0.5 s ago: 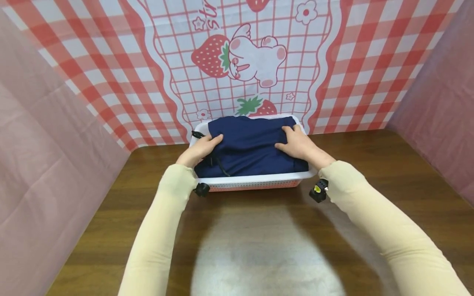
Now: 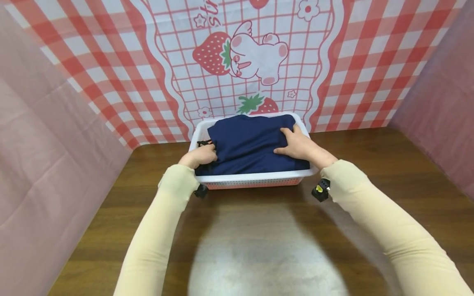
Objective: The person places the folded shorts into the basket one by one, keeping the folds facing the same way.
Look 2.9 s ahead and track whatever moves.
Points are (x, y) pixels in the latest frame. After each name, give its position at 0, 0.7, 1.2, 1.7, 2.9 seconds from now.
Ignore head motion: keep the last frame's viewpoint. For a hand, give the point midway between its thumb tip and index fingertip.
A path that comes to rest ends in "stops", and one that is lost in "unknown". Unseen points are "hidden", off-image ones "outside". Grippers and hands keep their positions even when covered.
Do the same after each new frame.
left hand: (222, 153) (240, 151) (237, 156) (233, 146) (230, 153)
right hand: (282, 139) (277, 146) (279, 151) (278, 138) (282, 147)

